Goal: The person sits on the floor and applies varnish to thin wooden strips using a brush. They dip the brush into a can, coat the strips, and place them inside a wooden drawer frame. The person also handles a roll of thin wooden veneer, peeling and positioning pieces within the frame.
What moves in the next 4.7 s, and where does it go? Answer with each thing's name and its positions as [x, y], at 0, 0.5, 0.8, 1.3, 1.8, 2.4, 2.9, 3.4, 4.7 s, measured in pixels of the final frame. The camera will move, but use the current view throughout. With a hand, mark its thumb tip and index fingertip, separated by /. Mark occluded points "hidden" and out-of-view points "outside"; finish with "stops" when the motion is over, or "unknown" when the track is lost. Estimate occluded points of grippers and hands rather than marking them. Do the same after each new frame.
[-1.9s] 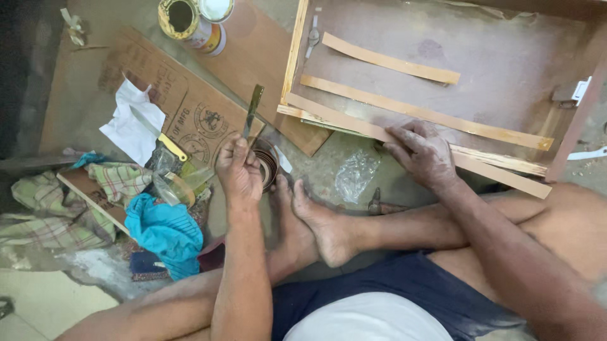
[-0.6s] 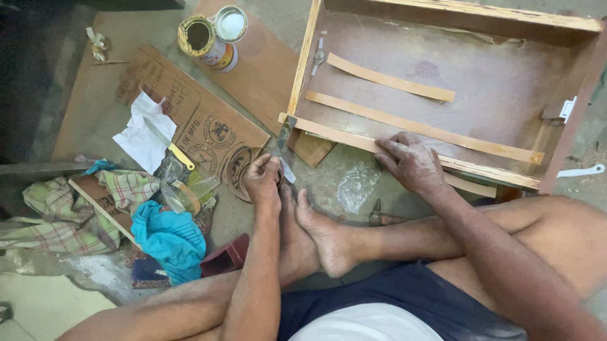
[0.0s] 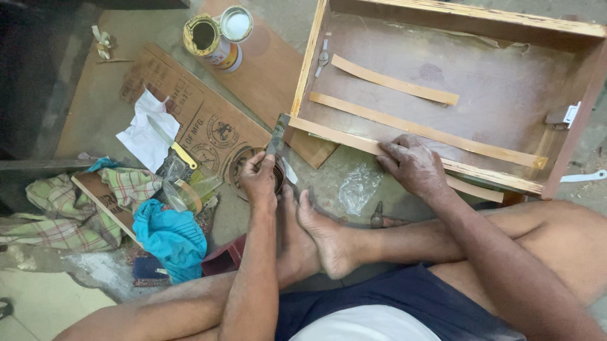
flat metal glue spreader: [276, 138] [273, 137] [280, 137] [271, 137] [293, 144] [275, 141] [276, 135] [344, 154] [349, 156]
left hand: [269, 157]/[264, 152] [269, 156]/[264, 152] [274, 157]/[268, 152] [268, 158]/[266, 155] [291, 166]/[286, 161] [272, 161]/[269, 156] [269, 156]/[265, 148] [341, 176]/[335, 168] [346, 175]/[343, 167]

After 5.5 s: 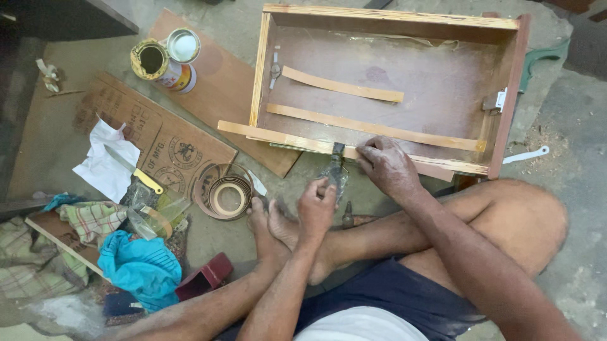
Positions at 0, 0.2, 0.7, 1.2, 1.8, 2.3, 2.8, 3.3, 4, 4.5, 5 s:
flat metal glue spreader: [335, 167] [297, 159] [327, 165] [361, 173] [330, 161] [342, 165] [318, 160] [338, 164] [271, 139] [344, 170] [323, 160]
long wooden veneer strip: [337, 150] [333, 149] [335, 149] [341, 144] [338, 146] [330, 145] [323, 143] [315, 137] [310, 135] [302, 137] [297, 135]
left hand: [328, 183]/[323, 177] [306, 179]/[302, 172] [321, 184]/[317, 175] [347, 192]/[354, 176] [327, 183]/[327, 177] [333, 187]/[335, 179] [314, 181]/[310, 171] [335, 182]/[330, 171] [273, 161]/[262, 148] [337, 183]/[333, 168] [321, 182]/[316, 169]
right hand: [359, 161]/[360, 148] [358, 161]/[358, 147] [375, 166]/[376, 152] [379, 165]/[381, 150] [376, 163]/[378, 151] [370, 163]/[371, 149] [377, 164]/[378, 154] [365, 163]/[369, 149] [368, 165]/[374, 155] [359, 166]/[366, 156] [372, 165]/[376, 157]

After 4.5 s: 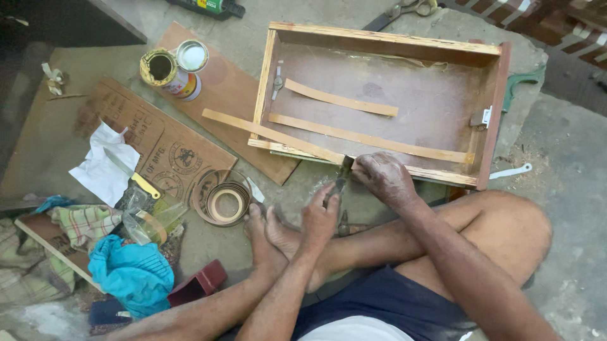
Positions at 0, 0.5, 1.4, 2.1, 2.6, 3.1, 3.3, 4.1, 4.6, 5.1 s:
flat metal glue spreader: [340, 177] [320, 168] [334, 175] [343, 172] [327, 167] [293, 157] [335, 175] [167, 76] [140, 68] [124, 107]
left hand: [334, 190]/[330, 174] [318, 189]/[314, 177] [330, 192]/[326, 186] [335, 194]/[339, 183] [323, 187]/[327, 176] [295, 175]/[300, 154] [325, 193]/[329, 188] [153, 75]/[157, 72] [116, 73]/[114, 67] [116, 110]/[116, 110]
right hand: [355, 173]/[362, 163] [367, 172]/[371, 165] [364, 173]/[369, 165] [362, 172]/[367, 164] [362, 173]/[367, 166] [362, 173]/[367, 167] [361, 174]/[365, 167] [372, 176]/[375, 167] [372, 175]/[375, 164] [372, 169]/[373, 161]

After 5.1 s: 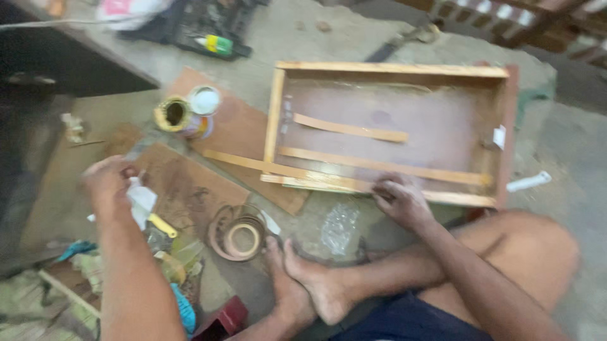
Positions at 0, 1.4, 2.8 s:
flat metal glue spreader: [136, 153] [336, 204] [338, 202]
left hand: [128, 157]/[128, 157] [331, 232]/[330, 221] [337, 231]/[334, 216]
right hand: [376, 199]/[377, 191] [385, 198]/[390, 189] [385, 194]/[385, 192]

